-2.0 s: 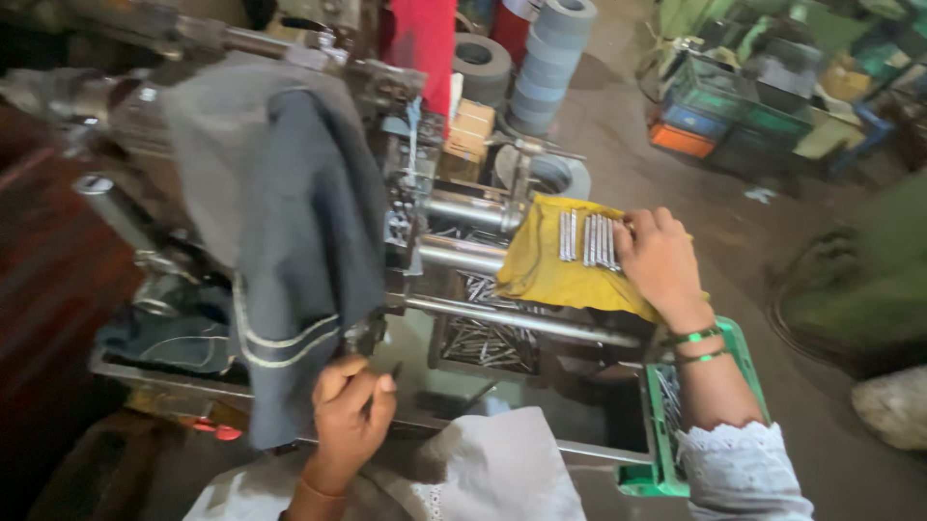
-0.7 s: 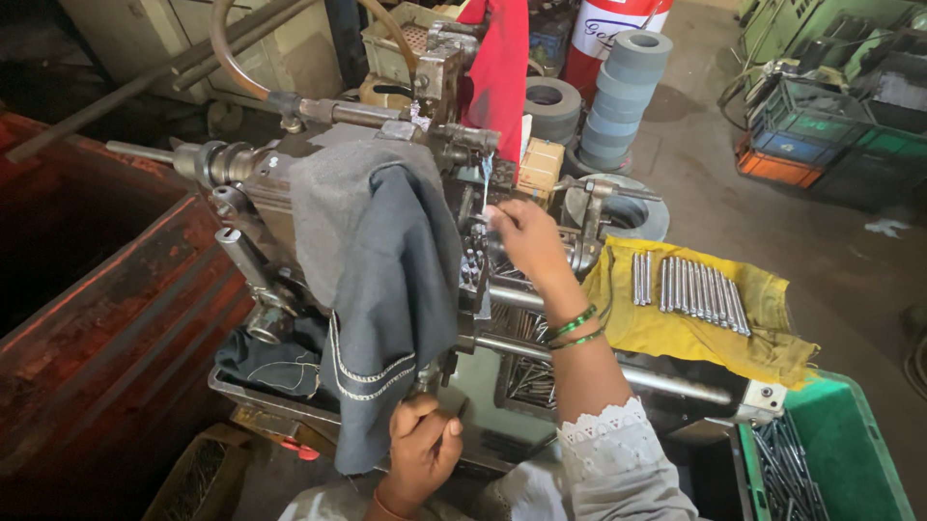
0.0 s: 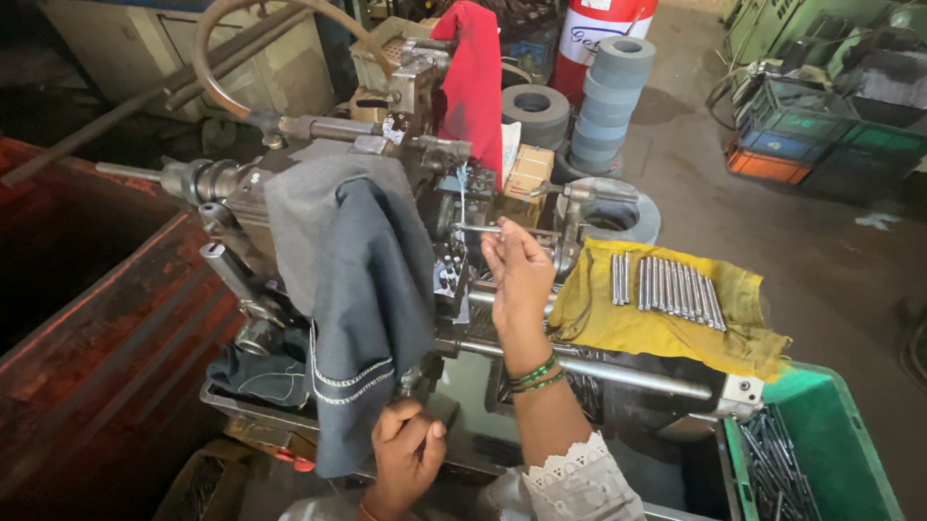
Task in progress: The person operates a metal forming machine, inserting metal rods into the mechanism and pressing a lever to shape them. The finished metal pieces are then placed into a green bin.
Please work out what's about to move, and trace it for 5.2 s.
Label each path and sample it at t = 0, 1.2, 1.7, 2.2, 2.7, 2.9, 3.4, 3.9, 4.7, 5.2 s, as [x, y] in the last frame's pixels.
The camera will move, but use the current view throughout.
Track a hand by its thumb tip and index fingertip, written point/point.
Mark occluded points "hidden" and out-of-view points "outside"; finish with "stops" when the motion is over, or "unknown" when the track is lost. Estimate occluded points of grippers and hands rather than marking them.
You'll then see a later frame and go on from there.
left hand: [440, 424]/[433, 428] [440, 423]/[435, 430] [439, 416]/[436, 427] [437, 415]/[437, 426] [438, 415]/[439, 424] [439, 415]/[439, 424] [439, 411]/[439, 421] [440, 405]/[440, 419] stops
right hand: [511, 229]/[503, 223] [511, 250]/[471, 233] [496, 253]/[466, 228] stops

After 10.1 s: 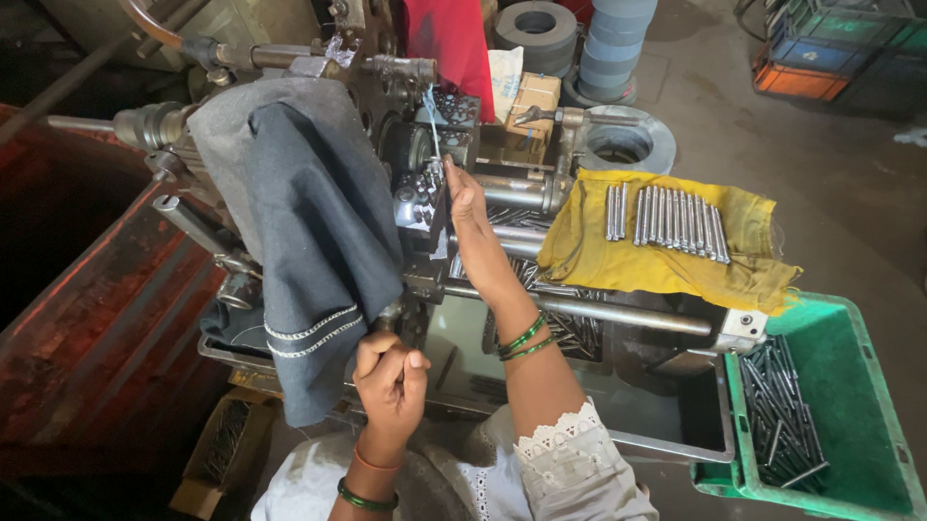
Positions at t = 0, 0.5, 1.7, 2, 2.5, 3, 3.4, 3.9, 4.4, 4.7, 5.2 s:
small bunch of steel rods: hidden hidden hidden hidden hidden hidden hidden hidden [770, 354] [813, 335] [783, 222]
metal machine lever: [390, 316] [389, 317] [377, 320] [368, 320] [370, 325] [375, 329] [376, 328] [379, 331] [376, 330] [375, 330] [385, 328]
left hand: [419, 351]/[421, 364] [417, 352]/[419, 364] [403, 367]/[412, 381] [392, 371]/[401, 377] [398, 368]/[404, 381] [406, 372]/[412, 380] [408, 368]/[414, 380] [414, 372]/[419, 382] [412, 370]/[419, 380] [410, 370]/[416, 381] [423, 370]/[422, 376]
right hand: [469, 190]/[448, 159] [468, 189]/[447, 158] [816, 355]/[817, 352] [791, 382]/[790, 378] [772, 372]/[783, 367] [776, 392]/[785, 383] [792, 363]/[792, 358] [750, 361]/[749, 342] [761, 354]/[768, 343] [814, 321]/[816, 314] [784, 210]/[787, 194]

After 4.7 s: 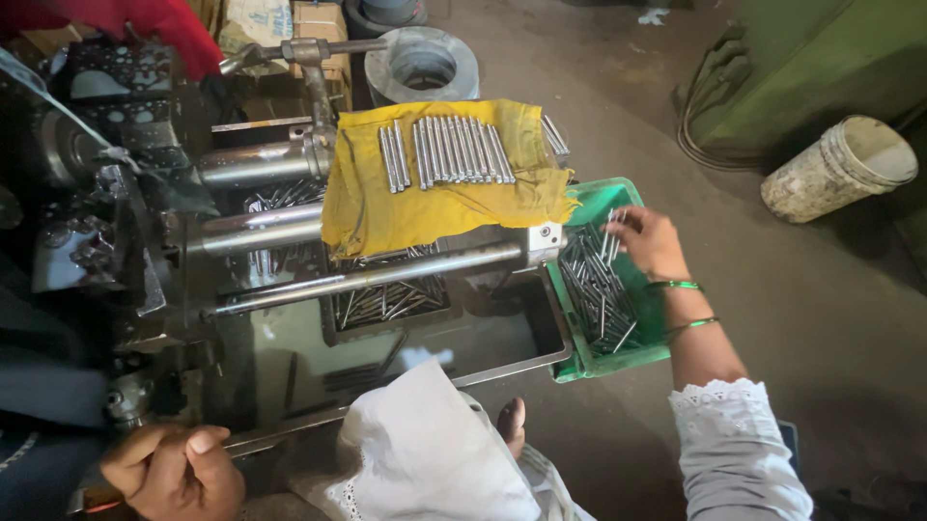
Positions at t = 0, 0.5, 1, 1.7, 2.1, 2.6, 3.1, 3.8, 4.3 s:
small bunch of steel rods: [613, 237] [550, 146] [521, 149] hidden hidden hidden hidden hidden hidden
steel rod: hidden hidden hidden [244, 149] [166, 149] [204, 139] [172, 156] [139, 153] [134, 160]
metal machine lever: [126, 399] [142, 391] [150, 395] [170, 389] [169, 389] [167, 387] [168, 394] [151, 394] [148, 390]
left hand: [199, 428]/[217, 434] [216, 422]/[222, 427] [226, 419]/[227, 428] [233, 422]/[226, 426] [232, 424]/[225, 426] [233, 425]/[226, 427] [230, 427]/[220, 435] [217, 425]/[221, 430] [210, 419]/[218, 424]
right hand: [611, 225]/[612, 218] [547, 134]/[547, 116] [505, 132]/[514, 115] [215, 155]/[235, 154] [153, 140]/[199, 157] [240, 115]/[231, 111] [209, 149]/[203, 140] [172, 157]/[164, 150] [178, 189]/[162, 157]

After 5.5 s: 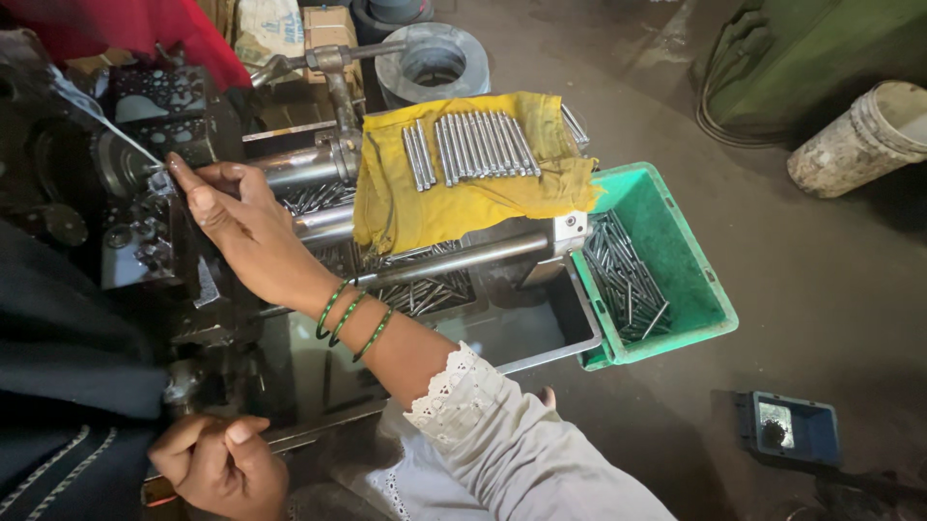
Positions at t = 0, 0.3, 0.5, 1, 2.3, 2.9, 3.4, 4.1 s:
steel rod: hidden hidden hidden hidden [527, 139] [598, 226] [645, 321] [470, 307]
left hand: [238, 418]/[257, 425] [240, 417]/[260, 422] [246, 417]/[256, 418] [243, 409]/[257, 414] [245, 411]/[254, 415] [236, 414]/[251, 418] [236, 415]/[233, 407] [232, 418]/[250, 420]
right hand: [195, 202]/[180, 174] [200, 201]/[182, 171] [217, 182]/[194, 147] [488, 93]/[506, 98] [529, 178]/[520, 112] [590, 234]/[618, 210] [665, 326]/[689, 305] [494, 316]/[490, 298]

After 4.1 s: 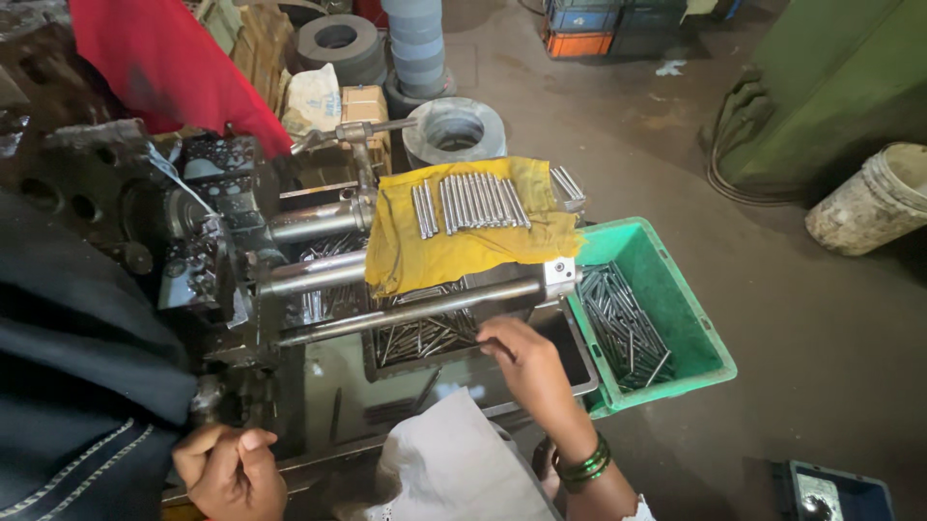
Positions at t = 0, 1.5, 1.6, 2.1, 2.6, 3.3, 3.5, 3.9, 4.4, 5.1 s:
few steel rods: hidden [604, 311] [605, 271] [462, 197] [441, 201] stops
steel rod: hidden hidden hidden hidden hidden hidden hidden [622, 327] [576, 331] [270, 199]
metal machine lever: [207, 398] [208, 391] [206, 391] [213, 393] [214, 398] [211, 397] [211, 397] [211, 397] [215, 402] [230, 404]
left hand: [253, 430]/[268, 435] [257, 423]/[268, 428] [257, 425]/[267, 428] [264, 424]/[270, 429] [268, 430]/[271, 434] [242, 436]/[237, 425] [217, 441]/[221, 435] [233, 426]/[247, 423] [241, 425]/[250, 424] [261, 424]/[262, 413]
right hand: [488, 348]/[483, 330] [609, 302]/[607, 294] [622, 253]/[619, 246] [470, 165]/[463, 159] [447, 181]/[440, 157] [631, 333]/[633, 326] [627, 339]/[636, 328] [619, 334]/[626, 327] [582, 320]/[572, 303] [261, 213]/[266, 210]

